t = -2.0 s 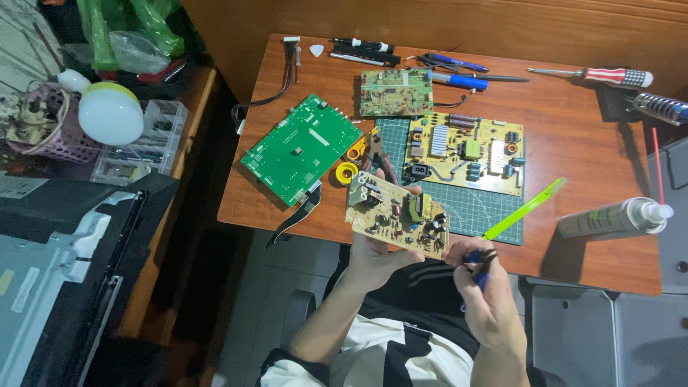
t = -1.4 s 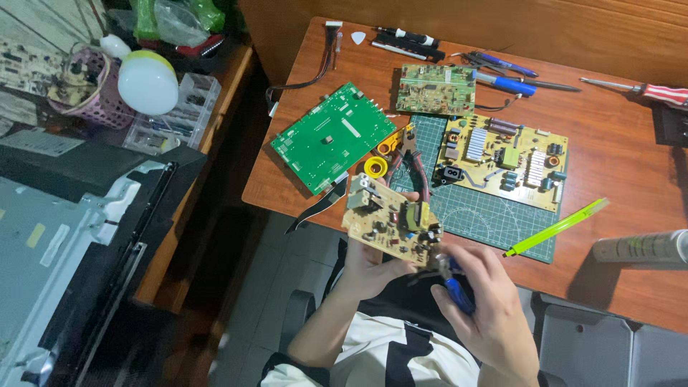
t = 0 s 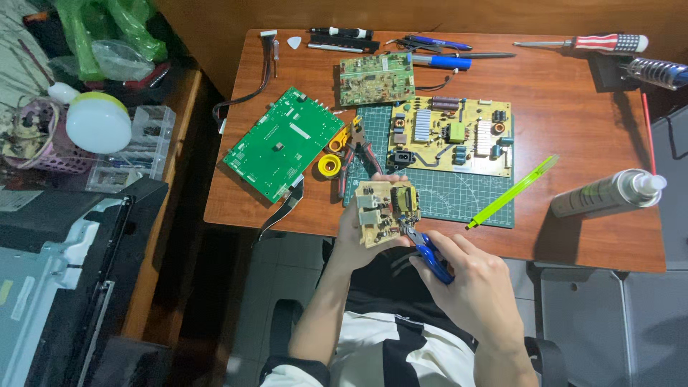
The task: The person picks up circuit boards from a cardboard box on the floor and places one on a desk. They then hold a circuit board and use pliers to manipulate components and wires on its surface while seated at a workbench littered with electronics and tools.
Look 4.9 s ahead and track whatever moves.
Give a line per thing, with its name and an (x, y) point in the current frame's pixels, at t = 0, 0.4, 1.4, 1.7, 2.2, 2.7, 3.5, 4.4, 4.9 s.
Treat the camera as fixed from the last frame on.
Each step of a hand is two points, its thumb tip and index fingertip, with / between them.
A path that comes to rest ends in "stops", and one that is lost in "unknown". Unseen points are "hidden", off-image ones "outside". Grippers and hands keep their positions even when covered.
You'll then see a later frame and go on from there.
beige circuit board with yellow transformer: (387, 213) (385, 203) (391, 190) (389, 189) (387, 187) (387, 190) stops
blue-handled cutting pliers: (427, 252) (425, 248) (422, 229) (419, 229) (414, 229) (419, 233) (417, 233) (420, 236) (424, 235)
left hand: (403, 244)/(379, 180) (401, 234)/(378, 174) (376, 196)/(390, 168) (371, 197)/(390, 167) (370, 197)/(387, 167) (368, 202)/(386, 165) (369, 208)/(391, 167) (368, 206)/(391, 168) (373, 204)/(399, 175)
right hand: (416, 262)/(427, 238) (408, 257)/(417, 237) (409, 239)/(416, 225) (413, 242)/(413, 226) (410, 242)/(417, 221) (411, 246)/(415, 225) (414, 245)/(422, 225) (414, 249)/(411, 232) (426, 248)/(426, 222)

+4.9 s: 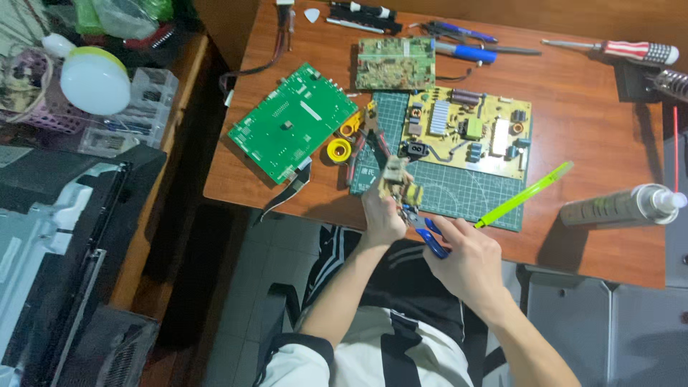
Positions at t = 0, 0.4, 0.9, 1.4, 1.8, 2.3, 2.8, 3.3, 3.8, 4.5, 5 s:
beige circuit board with yellow transformer: (400, 188) (402, 177) (408, 180) (386, 174) (387, 176) (390, 179) (396, 180) (401, 181) stops
blue-handled cutting pliers: (428, 233) (417, 228) (420, 233) (438, 227) (432, 221) (418, 228) (411, 224) (416, 226) stops
left hand: (382, 197)/(410, 170) (380, 195)/(408, 174) (386, 193)/(412, 178) (365, 180)/(397, 168) (367, 184)/(388, 160) (369, 190)/(392, 160) (375, 194)/(398, 165) (378, 191)/(407, 166) (381, 188)/(405, 165) (391, 193)/(406, 163) (385, 193)/(399, 161)
right hand: (428, 246)/(432, 220) (414, 244)/(417, 219) (410, 247)/(410, 226) (433, 240)/(439, 214) (418, 229)/(419, 209) (412, 237)/(420, 214) (407, 238)/(412, 215) (410, 237)/(415, 216) (405, 240)/(402, 225) (407, 242)/(402, 233) (407, 245)/(408, 226)

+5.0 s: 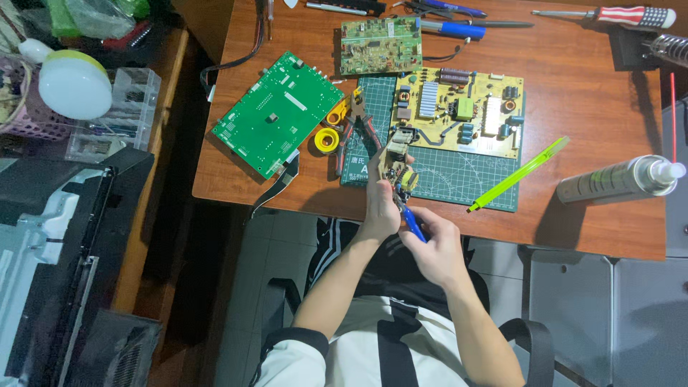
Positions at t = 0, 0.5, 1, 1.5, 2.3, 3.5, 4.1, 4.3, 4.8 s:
blue-handled cutting pliers: (410, 219) (413, 218) (490, 212) (458, 201) (472, 200) (434, 191) (436, 189) (453, 184) (453, 184)
left hand: (376, 182)/(389, 148) (376, 178)/(388, 147) (368, 170)/(383, 144) (369, 165)/(386, 143) (369, 163)/(389, 141) (370, 160)/(404, 147) (363, 163)/(394, 140) (366, 162)/(400, 141) (383, 151)/(388, 138)
right hand: (403, 234)/(403, 215) (404, 233)/(400, 215) (474, 232)/(473, 212) (449, 212)/(448, 194) (462, 203)/(483, 181) (423, 196)/(441, 171) (433, 200)/(436, 182) (424, 206)/(420, 193) (431, 195)/(428, 186)

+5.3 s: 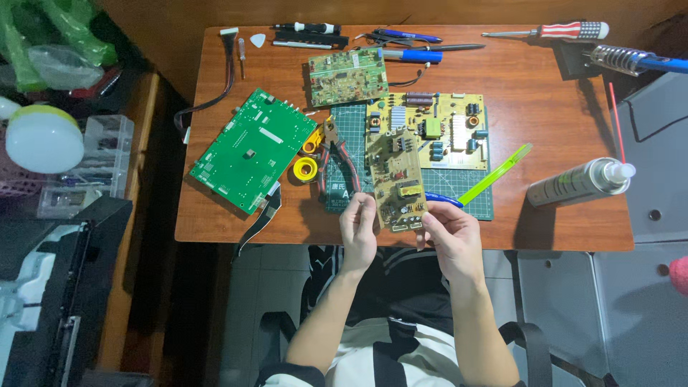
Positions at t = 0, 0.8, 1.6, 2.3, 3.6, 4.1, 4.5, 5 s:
beige circuit board with yellow transformer: (397, 181) (480, 215) (545, 255) (530, 267) (538, 292) (552, 305) (554, 313) (549, 323)
left hand: (366, 198)/(374, 214) (443, 216)/(444, 233) (505, 250)/(496, 262) (478, 231)/(494, 234) (474, 267)/(488, 223) (491, 308)/(482, 255) (485, 307)/(478, 260) (484, 303)/(486, 259)
right hand: (422, 216)/(417, 205) (487, 262)/(486, 252) (558, 328)/(544, 303) (486, 294)/(513, 270) (536, 321)/(548, 273) (556, 341)/(557, 284) (552, 345)/(567, 293) (525, 357)/(577, 312)

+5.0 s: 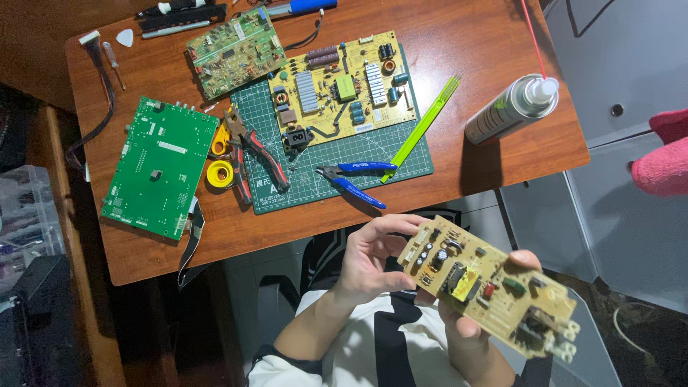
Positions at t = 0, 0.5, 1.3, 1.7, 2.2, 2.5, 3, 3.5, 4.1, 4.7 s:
beige circuit board with yellow transformer: (484, 288) (472, 259) (446, 254) (438, 250) (442, 267) (448, 268) (459, 272) (531, 289) (592, 320) (629, 321)
left hand: (412, 285)/(412, 233) (417, 308)/(393, 252) (389, 283)/(363, 237) (380, 277)/(359, 233) (378, 292)/(359, 249) (382, 295)/(364, 247) (401, 298)/(376, 245) (464, 297)/(459, 243) (551, 317)/(551, 247) (610, 314)/(603, 251)
right hand: (462, 331)/(517, 264) (488, 294)/(487, 224) (438, 292)/(447, 203) (433, 287)/(444, 203) (428, 304)/(447, 216) (436, 308)/(449, 220) (442, 310)/(460, 221) (512, 326)/(543, 240) (619, 293)/(592, 268) (667, 352)/(660, 298)

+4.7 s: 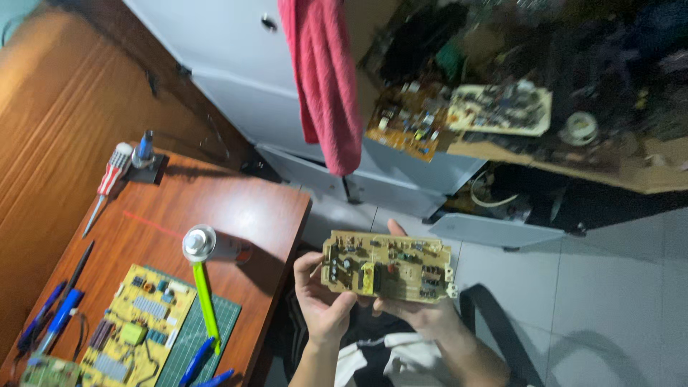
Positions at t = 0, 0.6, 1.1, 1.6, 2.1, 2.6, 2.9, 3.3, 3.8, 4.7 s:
beige circuit board with yellow transformer: (387, 267) (423, 197) (427, 123) (437, 96) (434, 95) (434, 95) (434, 95) hidden hidden hidden
left hand: (350, 295)/(321, 260) (392, 209)/(368, 187) (396, 179)/(378, 157) (407, 155)/(416, 162) (415, 150)/(423, 156) (366, 237)/(362, 223) (276, 299)/(271, 292) (211, 374)/(198, 376) (196, 377)/(183, 381) outside
right hand: (419, 257)/(395, 227) (415, 217)/(430, 187) (424, 137)/(428, 131) (439, 108)/(455, 97) (436, 123)/(481, 94) (345, 207)/(346, 191) (285, 262)/(281, 245) (236, 316)/(227, 285) (215, 358)/(209, 353) (182, 385)/outside

